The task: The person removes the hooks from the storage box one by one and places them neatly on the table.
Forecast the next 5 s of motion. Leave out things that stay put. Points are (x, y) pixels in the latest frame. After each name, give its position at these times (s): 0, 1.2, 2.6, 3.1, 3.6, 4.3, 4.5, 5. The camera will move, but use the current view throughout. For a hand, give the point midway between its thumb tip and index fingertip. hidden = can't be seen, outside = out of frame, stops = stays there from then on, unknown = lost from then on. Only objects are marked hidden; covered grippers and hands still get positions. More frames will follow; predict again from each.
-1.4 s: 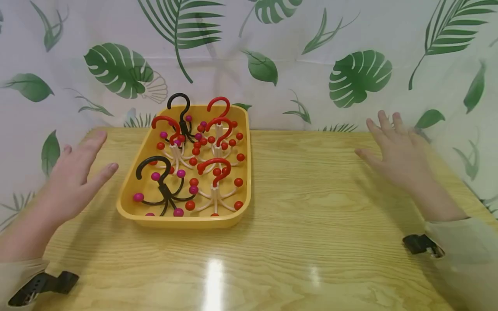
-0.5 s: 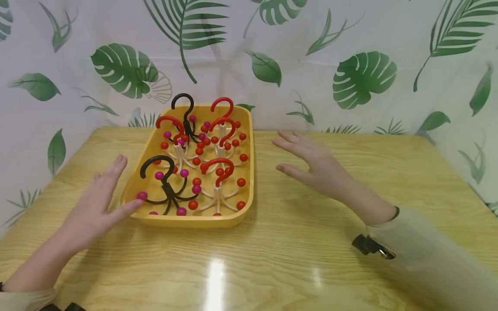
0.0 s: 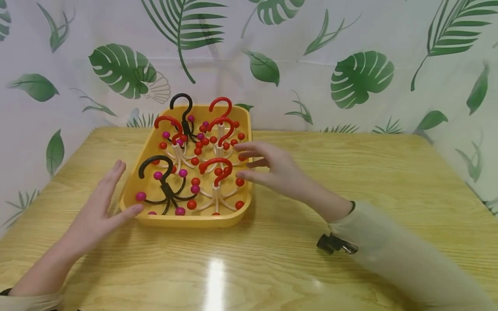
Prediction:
red and white multi-prong hook: (217, 187) (218, 187) (249, 149) (266, 135) (278, 126) (278, 126) (276, 127) (274, 129)
right hand: (245, 162) (233, 164) (261, 121) (281, 110) (289, 101) (290, 104) (289, 105) (287, 108)

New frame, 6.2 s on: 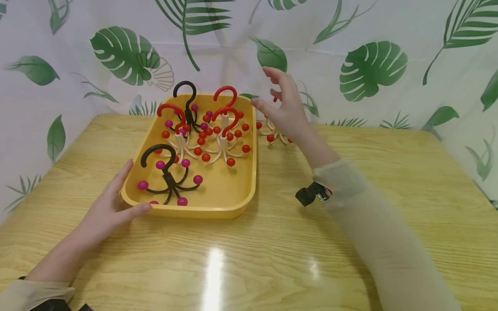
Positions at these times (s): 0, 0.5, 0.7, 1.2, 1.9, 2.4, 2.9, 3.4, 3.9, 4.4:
red and white multi-prong hook: (224, 138) (224, 138) (224, 138) (223, 138) (222, 139) (221, 140) (223, 138) (237, 126) (264, 120) (292, 117)
right hand: (265, 91) (241, 112) (238, 115) (237, 117) (235, 116) (231, 114) (235, 108) (253, 95) (279, 89) (306, 85)

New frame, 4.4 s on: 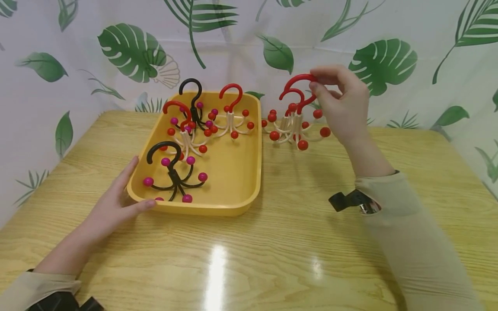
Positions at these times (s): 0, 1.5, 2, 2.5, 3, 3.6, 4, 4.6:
red and white multi-prong hook: (298, 116) (331, 121) (334, 124) stops
right hand: (313, 83) (348, 92) (350, 97) (350, 100) (353, 102) (354, 105) (356, 101) (316, 99)

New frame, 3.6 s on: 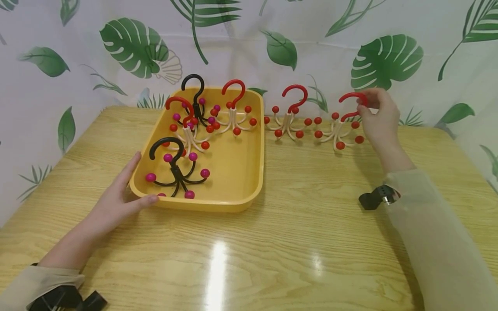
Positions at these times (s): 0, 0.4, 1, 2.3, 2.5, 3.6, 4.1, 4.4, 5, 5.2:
black hook with pink balls: (175, 168) (175, 168) (175, 168) (175, 168) (175, 168) (175, 168) (175, 167) (176, 166) (189, 154) (195, 146)
right hand: (358, 102) (360, 98) (320, 95) (206, 143) (200, 146) (189, 156) (189, 159) (191, 157) (200, 141) (206, 135)

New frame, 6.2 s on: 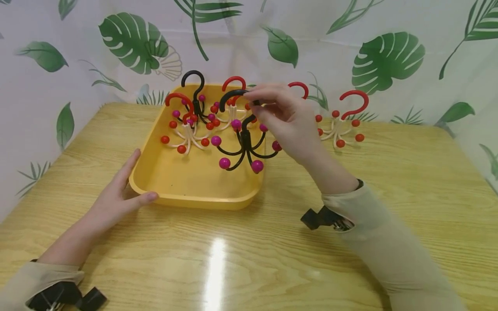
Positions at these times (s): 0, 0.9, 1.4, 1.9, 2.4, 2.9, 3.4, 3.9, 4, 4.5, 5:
black hook with pink balls: (245, 135) (290, 136) (301, 140) (296, 147) (293, 146) stops
right hand: (258, 108) (303, 106) (312, 110) (308, 119) (307, 121) (306, 121) (307, 123) (309, 124) (309, 124) (308, 124) (300, 113)

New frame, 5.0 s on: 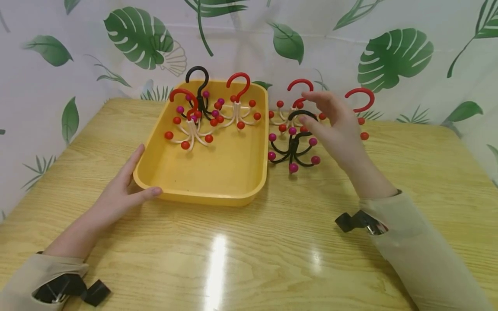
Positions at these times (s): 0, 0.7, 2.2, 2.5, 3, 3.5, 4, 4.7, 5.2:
red and white multi-prong hook: (191, 120) (191, 120) (191, 120) (192, 120) (191, 119) (186, 113) (191, 96) (219, 111) (261, 126)
right hand: (305, 111) (242, 81) (198, 107) (200, 109) (201, 105) (199, 97) (206, 79) (231, 89) (279, 101)

